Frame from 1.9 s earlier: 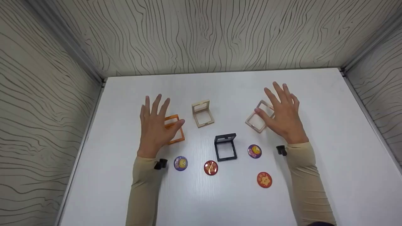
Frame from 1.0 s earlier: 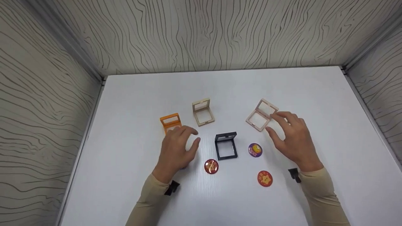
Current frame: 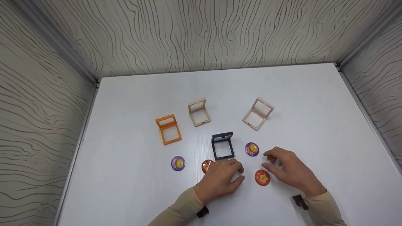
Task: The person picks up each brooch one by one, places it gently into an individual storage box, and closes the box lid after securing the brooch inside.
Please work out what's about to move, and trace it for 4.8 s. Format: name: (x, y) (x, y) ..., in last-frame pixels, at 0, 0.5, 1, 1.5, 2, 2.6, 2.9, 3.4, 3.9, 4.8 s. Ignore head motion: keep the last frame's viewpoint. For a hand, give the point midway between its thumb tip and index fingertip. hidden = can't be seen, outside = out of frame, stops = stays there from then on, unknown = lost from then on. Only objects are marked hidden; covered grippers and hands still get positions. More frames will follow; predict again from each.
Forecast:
orange-red brooch with yellow star: (263, 178) (263, 178) (263, 177) (262, 178) (264, 174) (265, 155) (265, 149) (265, 144) (265, 140) (259, 117)
left hand: (249, 180) (253, 188) (263, 183) (262, 180) (263, 177) (264, 159) (264, 154) (264, 148) (268, 138) (259, 120)
right hand: (267, 167) (263, 181) (264, 182) (265, 179) (269, 172) (275, 159) (274, 154) (274, 146) (273, 140) (269, 122)

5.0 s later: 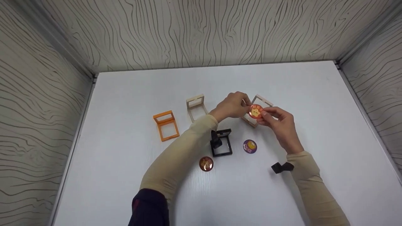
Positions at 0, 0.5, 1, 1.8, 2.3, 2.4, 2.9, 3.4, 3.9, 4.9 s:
left hand: (255, 113) (257, 109) (255, 112) (251, 117) (251, 120) (251, 120) (250, 121) (249, 121) (249, 121) (261, 103)
right hand: (266, 117) (267, 116) (267, 118) (264, 122) (262, 123) (263, 122) (262, 124) (263, 124) (264, 123) (272, 109)

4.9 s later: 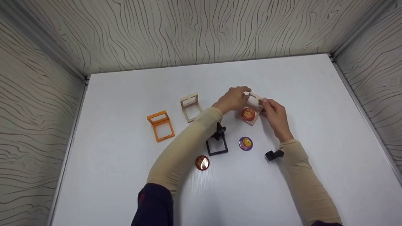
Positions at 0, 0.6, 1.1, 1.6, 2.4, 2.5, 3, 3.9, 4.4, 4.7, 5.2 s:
left hand: (255, 99) (256, 103) (255, 108) (253, 114) (251, 117) (250, 118) (247, 119) stops
right hand: (266, 105) (264, 109) (261, 112) (261, 115) (261, 118) (260, 119) (258, 123) (255, 126) stops

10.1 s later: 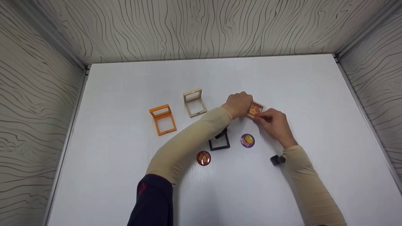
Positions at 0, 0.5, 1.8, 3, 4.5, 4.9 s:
purple brooch with yellow face: (247, 141) (247, 141) (247, 141) (248, 137) (234, 142) (230, 142)
left hand: (253, 111) (255, 116) (249, 140) (234, 150) (234, 148) (231, 146)
right hand: (261, 123) (261, 123) (258, 136) (256, 139) (242, 142) (238, 142)

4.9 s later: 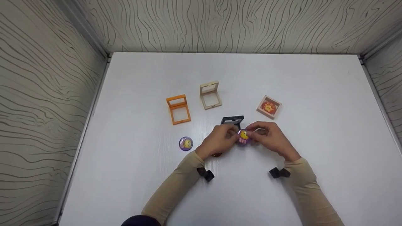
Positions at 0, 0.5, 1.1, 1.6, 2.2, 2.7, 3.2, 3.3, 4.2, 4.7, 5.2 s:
purple brooch with yellow face: (243, 137) (239, 137) (238, 134) (234, 132) (231, 131) stops
left hand: (244, 141) (242, 141) (238, 139) (235, 137) (231, 136) stops
right hand: (251, 137) (246, 139) (248, 139) (244, 136) (242, 135) (242, 137) stops

